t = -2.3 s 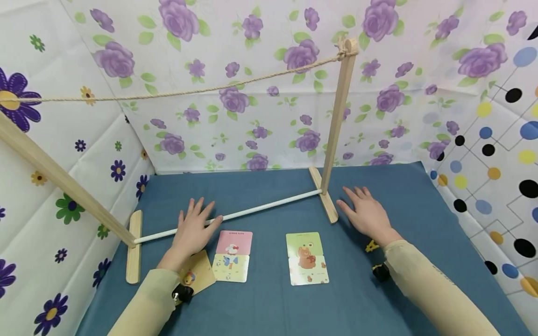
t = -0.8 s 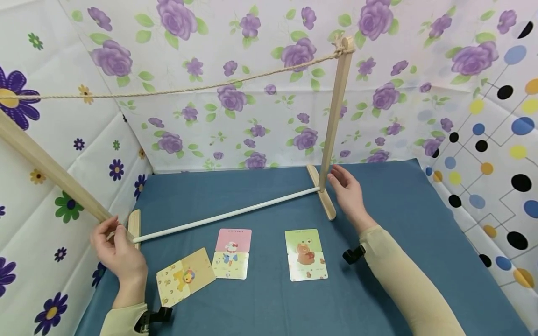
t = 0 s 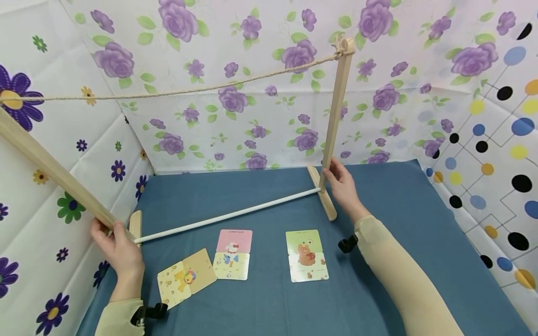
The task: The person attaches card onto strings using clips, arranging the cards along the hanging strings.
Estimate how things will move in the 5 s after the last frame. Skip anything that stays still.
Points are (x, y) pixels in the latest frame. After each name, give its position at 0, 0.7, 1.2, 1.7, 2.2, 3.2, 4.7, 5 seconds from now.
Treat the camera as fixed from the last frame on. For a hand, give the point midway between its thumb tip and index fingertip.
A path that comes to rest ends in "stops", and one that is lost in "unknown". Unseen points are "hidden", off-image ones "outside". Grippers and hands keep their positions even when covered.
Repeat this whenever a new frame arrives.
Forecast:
wooden rack with string: (229, 216) (229, 216) (229, 215) (229, 215) (230, 214) (251, 209) (283, 200) (282, 199)
left hand: (110, 214) (113, 214) (115, 214) (115, 214) (115, 213) (142, 195) (183, 176) (183, 176)
right hand: (321, 162) (318, 165) (319, 166) (319, 165) (320, 165) (343, 169) (378, 169) (378, 169)

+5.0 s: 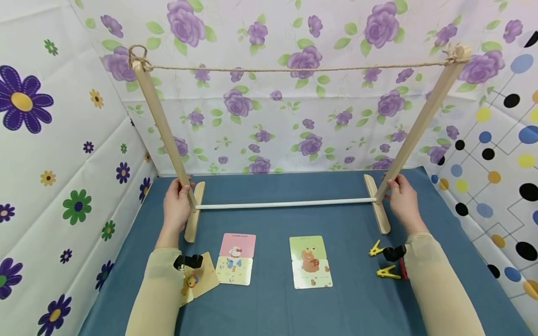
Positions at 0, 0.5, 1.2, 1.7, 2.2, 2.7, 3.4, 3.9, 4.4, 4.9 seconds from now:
left hand: (187, 179) (187, 179) (188, 180) (188, 180) (185, 180) (178, 186) (182, 214) (194, 239) (194, 261) (192, 267)
right hand: (382, 175) (383, 174) (382, 174) (382, 174) (383, 176) (384, 191) (376, 229) (377, 238) (370, 241) (370, 246)

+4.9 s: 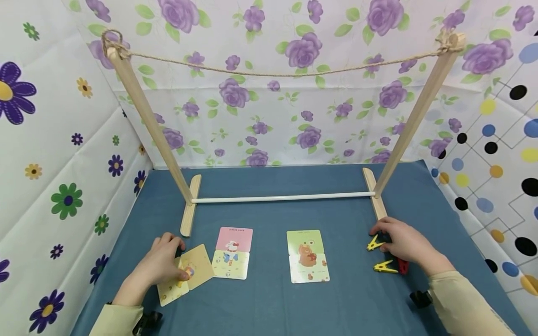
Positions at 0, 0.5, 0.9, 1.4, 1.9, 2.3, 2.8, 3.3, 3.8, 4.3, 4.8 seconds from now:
yellow lion picture card: (187, 273) (188, 271) (189, 270) (189, 271) (190, 269) (190, 269) (190, 268) (189, 266) (187, 267) (186, 262) (189, 257)
yellow clothespin: (375, 244) (375, 244) (375, 244) (375, 244) (375, 244) (375, 244) (376, 244) (375, 245) (375, 243) (374, 238) (367, 234)
left hand: (188, 262) (185, 259) (186, 257) (188, 256) (191, 260) (190, 261) (190, 261) (188, 258) (183, 252) (182, 245) (182, 241)

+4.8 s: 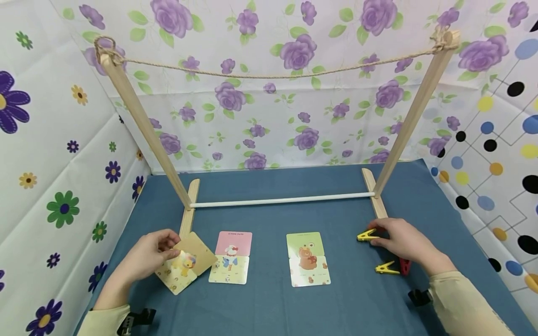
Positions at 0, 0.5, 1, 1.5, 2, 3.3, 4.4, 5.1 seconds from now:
yellow lion picture card: (185, 263) (191, 243) (192, 230) (196, 223) (200, 218) (206, 207) (212, 184) (219, 168)
yellow clothespin: (367, 235) (364, 229) (363, 222) (359, 215) (355, 213) (337, 192) (304, 145) (294, 121)
left hand: (180, 246) (179, 235) (179, 225) (181, 219) (187, 216) (191, 206) (195, 184) (202, 167)
right hand: (362, 233) (360, 229) (358, 222) (355, 215) (350, 213) (334, 194) (303, 147) (295, 121)

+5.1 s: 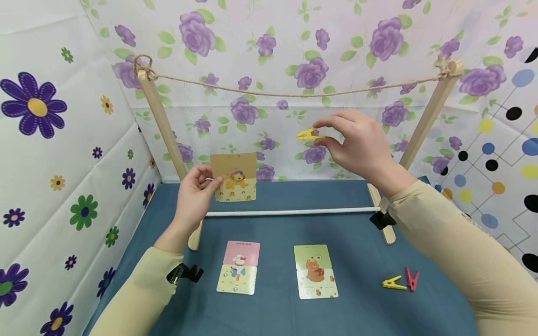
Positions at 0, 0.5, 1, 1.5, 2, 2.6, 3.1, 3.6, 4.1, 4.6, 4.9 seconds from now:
yellow lion picture card: (234, 176) (233, 164) (233, 155) (231, 142) (231, 134) (233, 132) (235, 134) (236, 138) (236, 141) stops
yellow clothespin: (310, 134) (300, 110) (293, 94) (282, 86) (270, 83) (260, 87) (256, 90) (251, 94) (250, 104) (250, 110) (250, 110)
left hand: (217, 175) (216, 162) (216, 153) (215, 142) (215, 134) (215, 132) (216, 132) (218, 136) (218, 139) (221, 142) (222, 142)
right hand: (310, 135) (301, 110) (294, 95) (282, 85) (270, 83) (261, 88) (258, 91) (251, 93) (252, 102) (254, 108) (252, 111)

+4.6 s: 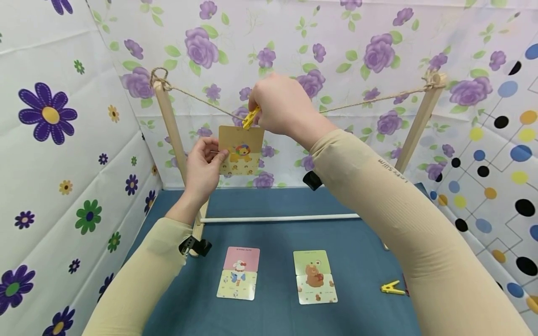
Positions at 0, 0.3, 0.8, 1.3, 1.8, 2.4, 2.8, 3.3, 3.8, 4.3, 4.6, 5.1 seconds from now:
yellow lion picture card: (240, 150) (241, 150) (240, 149) (240, 148) (243, 149) (255, 147) stops
left hand: (223, 149) (224, 148) (224, 148) (224, 148) (221, 144) (211, 154) (212, 157) (214, 166) (219, 178) (224, 188) (225, 193) (228, 202)
right hand: (255, 116) (253, 119) (254, 120) (255, 121) (246, 110) (279, 121) (283, 128) (288, 135) (294, 148) (297, 161) (300, 171) (311, 189)

